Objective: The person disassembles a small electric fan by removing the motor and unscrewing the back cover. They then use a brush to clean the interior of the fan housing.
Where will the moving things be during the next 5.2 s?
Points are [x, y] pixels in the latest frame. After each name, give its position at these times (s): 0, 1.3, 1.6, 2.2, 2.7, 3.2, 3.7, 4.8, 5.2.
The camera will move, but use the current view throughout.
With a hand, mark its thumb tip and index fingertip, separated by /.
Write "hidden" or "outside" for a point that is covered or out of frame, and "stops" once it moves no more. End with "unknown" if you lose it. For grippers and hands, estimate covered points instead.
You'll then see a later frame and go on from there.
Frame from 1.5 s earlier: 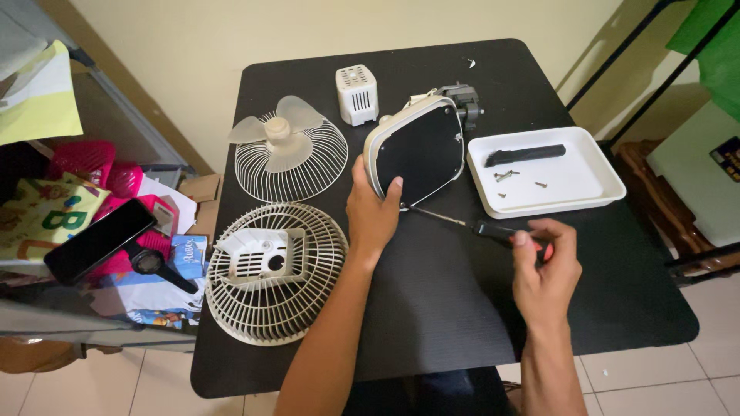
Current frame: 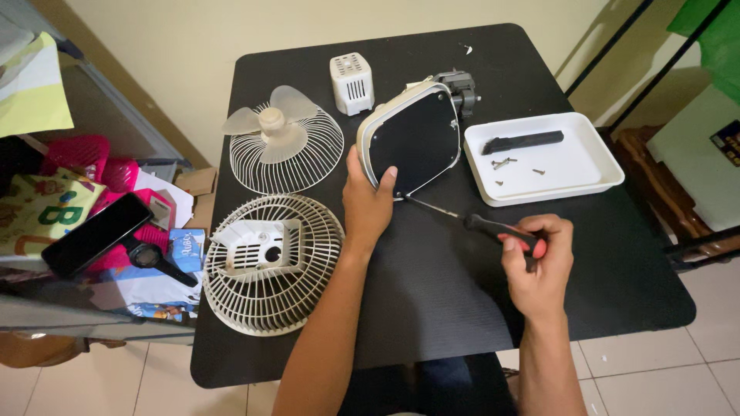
right hand: [512, 235]/[530, 226] [499, 244]/[523, 229] [513, 236]/[528, 224] [498, 242]/[530, 216] [510, 240]/[533, 220] [522, 229]/[529, 220] stops

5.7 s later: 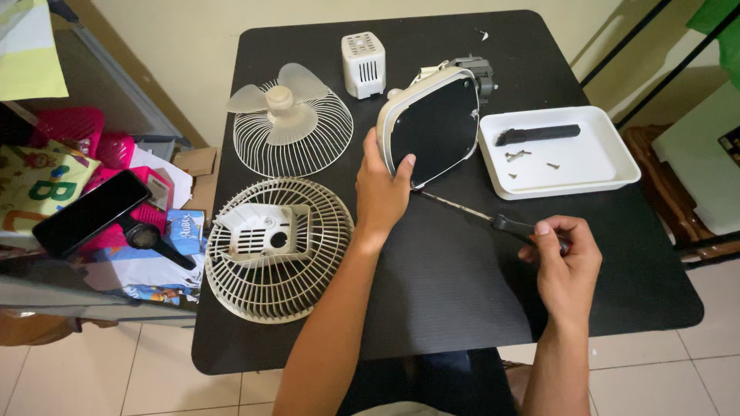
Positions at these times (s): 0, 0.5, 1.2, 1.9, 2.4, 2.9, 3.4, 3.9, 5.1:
red and black screwdriver: [501, 222] [505, 222] [503, 221] [504, 221] [509, 221] [533, 222] [589, 208] [599, 201] [601, 206]
small metal screw: hidden [418, 187] [419, 189] [422, 187] [426, 185] [448, 174] [510, 158] [537, 160] [530, 152]
right hand: [540, 225]/[542, 226] [545, 223]/[546, 227] [543, 224]/[544, 226] [545, 223]/[546, 227] [551, 224]/[552, 227] [582, 227]/[580, 231] [631, 217]/[640, 222] [623, 224]/[630, 224] [631, 232]/[633, 237]

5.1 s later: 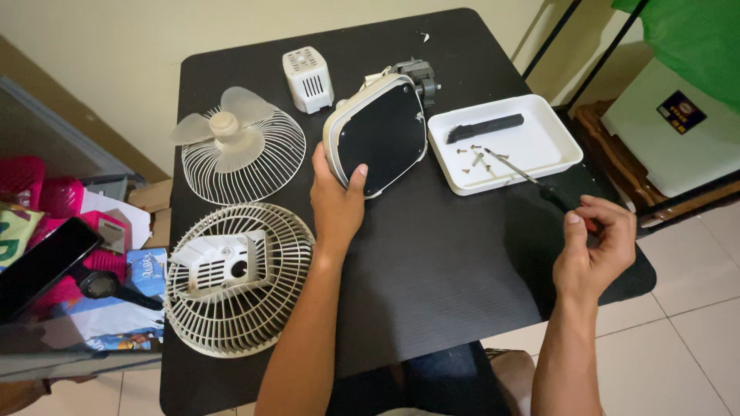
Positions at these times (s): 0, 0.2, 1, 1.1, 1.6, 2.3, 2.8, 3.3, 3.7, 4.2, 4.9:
red and black screwdriver: [547, 192] [552, 190] [506, 201] [517, 199] [524, 168] [503, 120] [487, 87] [470, 107] [502, 93] [463, 121] [514, 105]
white fan base with black bottom plate: [377, 135] [378, 136] [378, 144] [377, 146] [371, 149] [363, 146] [367, 146] [367, 146] [371, 150] [372, 148] [381, 160]
left hand: [362, 167]/[327, 138] [363, 168]/[329, 138] [353, 170]/[308, 133] [356, 169]/[309, 134] [340, 168]/[301, 134] [330, 166]/[298, 126] [332, 163]/[302, 122] [310, 149]/[316, 126] [308, 148]/[320, 128] [323, 151]/[316, 133] [320, 151]/[324, 131]
right hand: [577, 213]/[580, 218] [587, 209]/[598, 212] [534, 221]/[556, 214] [545, 220]/[563, 218] [563, 178]/[572, 170] [541, 109]/[555, 98] [520, 50]/[529, 42] [488, 88]/[508, 77] [548, 59]/[541, 62] [474, 117]/[500, 94] [564, 63]/[550, 78]

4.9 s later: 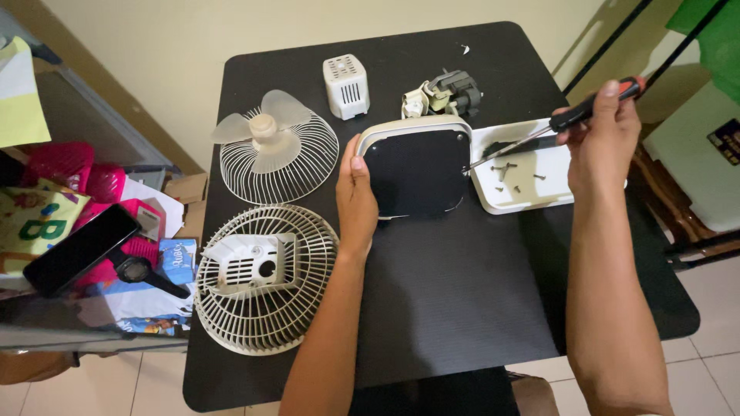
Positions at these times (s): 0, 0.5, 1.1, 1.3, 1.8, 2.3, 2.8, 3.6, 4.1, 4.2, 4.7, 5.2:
red and black screwdriver: [558, 122] [559, 121] [540, 141] [540, 144] [540, 142] [554, 132] [607, 169] [548, 211] [579, 214] [588, 214] [521, 261] [495, 272]
white fan base with black bottom plate: [415, 169] [411, 166] [409, 171] [410, 172] [407, 171] [399, 162] [408, 167] stops
left hand: [356, 156]/[360, 135] [367, 160]/[346, 137] [448, 227]/[438, 156] [437, 221]/[439, 155] [436, 223]/[442, 160] [431, 211]/[441, 164] [440, 218]/[449, 160] stops
right hand: [618, 83]/[600, 97] [617, 88]/[601, 100] [581, 106]/[566, 124] [576, 107]/[565, 126] [584, 105]/[569, 121] [613, 94]/[598, 108] [672, 197]/[674, 179] [577, 246]/[593, 222] [642, 241]/[639, 220] [655, 224]/[644, 214] [553, 242]/[560, 227] [517, 274]/[524, 252]

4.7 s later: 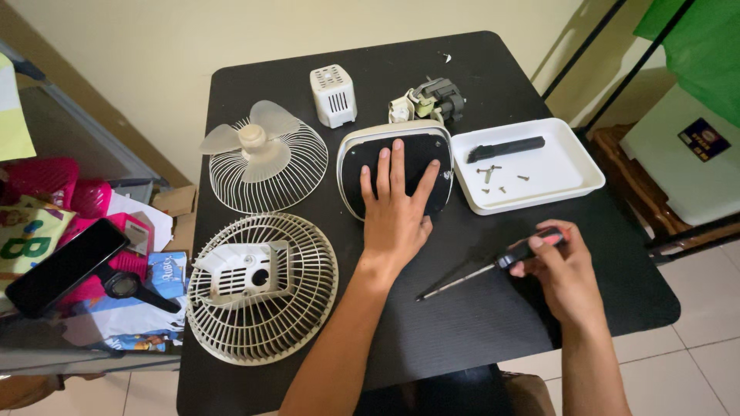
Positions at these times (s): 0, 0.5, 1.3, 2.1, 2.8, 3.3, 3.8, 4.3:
red and black screwdriver: [505, 260] [481, 272] [467, 267] stops
right hand: [534, 240]/[540, 226] [502, 272]/[508, 251] [452, 171]/[454, 151] [436, 147]/[442, 140] [436, 144]/[444, 141] [431, 147]/[442, 140] stops

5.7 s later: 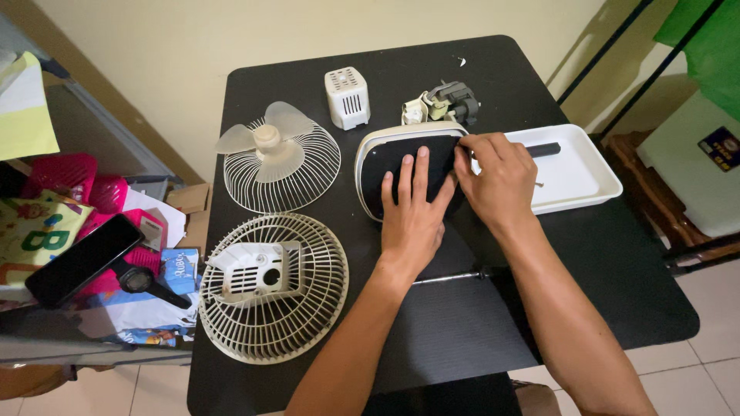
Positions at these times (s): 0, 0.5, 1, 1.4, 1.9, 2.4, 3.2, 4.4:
left hand: [435, 221]/[453, 173] [434, 221]/[456, 169] [434, 222]/[457, 173] [437, 223]/[457, 176] [436, 222]/[457, 173] [440, 221]/[455, 176] [434, 197]/[410, 158] [359, 180]/[364, 162]
right hand: [459, 150]/[464, 143] [458, 148]/[463, 142] [455, 149]/[465, 143] [459, 147]/[466, 142] [461, 154]/[467, 152] [531, 178]/[534, 178] [478, 175]/[479, 170] [464, 196]/[474, 188]

